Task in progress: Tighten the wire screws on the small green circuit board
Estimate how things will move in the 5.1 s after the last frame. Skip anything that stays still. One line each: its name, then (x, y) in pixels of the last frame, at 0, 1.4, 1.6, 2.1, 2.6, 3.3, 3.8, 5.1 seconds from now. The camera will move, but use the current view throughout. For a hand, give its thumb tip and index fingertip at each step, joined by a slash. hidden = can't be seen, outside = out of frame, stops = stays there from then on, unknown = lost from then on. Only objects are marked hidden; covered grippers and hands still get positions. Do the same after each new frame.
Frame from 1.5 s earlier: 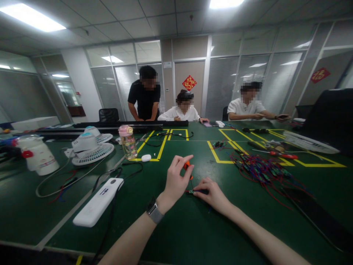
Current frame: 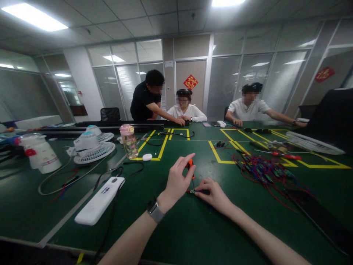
left hand: (192, 166)/(194, 155) (189, 164)/(193, 154) (193, 166)/(194, 156) (193, 167)/(194, 157) (187, 165)/(189, 151) (187, 163)/(188, 150) (189, 162)/(190, 156) (187, 162)/(189, 152)

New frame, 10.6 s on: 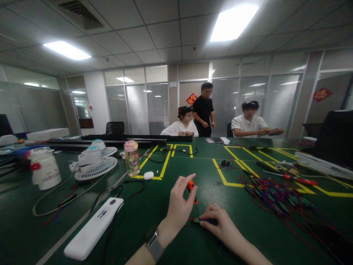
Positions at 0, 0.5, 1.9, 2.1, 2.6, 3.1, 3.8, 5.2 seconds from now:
left hand: (194, 186)/(196, 176) (198, 190)/(198, 183) (194, 187)/(196, 174) (196, 189)/(197, 177) (194, 187)/(196, 173) (194, 186)/(194, 172) (194, 187)/(197, 174) (196, 187)/(198, 177)

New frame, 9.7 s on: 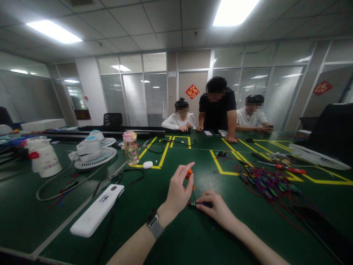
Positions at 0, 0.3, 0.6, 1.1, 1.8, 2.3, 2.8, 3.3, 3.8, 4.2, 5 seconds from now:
left hand: (191, 174)/(195, 164) (189, 175)/(196, 165) (192, 175)/(195, 162) (194, 177)/(194, 164) (193, 175)/(193, 167) (191, 174)/(194, 163) (191, 173)/(193, 162) (192, 174)/(193, 163) (191, 173)/(193, 160) (193, 175)/(195, 163) (197, 179)/(197, 165)

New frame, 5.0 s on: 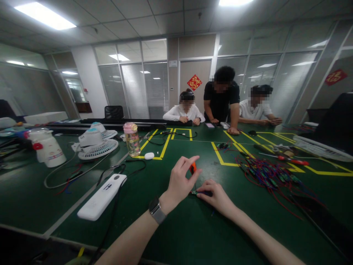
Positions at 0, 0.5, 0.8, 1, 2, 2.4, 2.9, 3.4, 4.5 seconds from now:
left hand: (198, 169)/(199, 157) (195, 167)/(197, 153) (193, 166)/(197, 152) (198, 168)/(197, 157) (194, 168)/(197, 152) (194, 167)/(197, 154) (198, 170)/(200, 156) (196, 168)/(197, 157) (193, 165)/(195, 153)

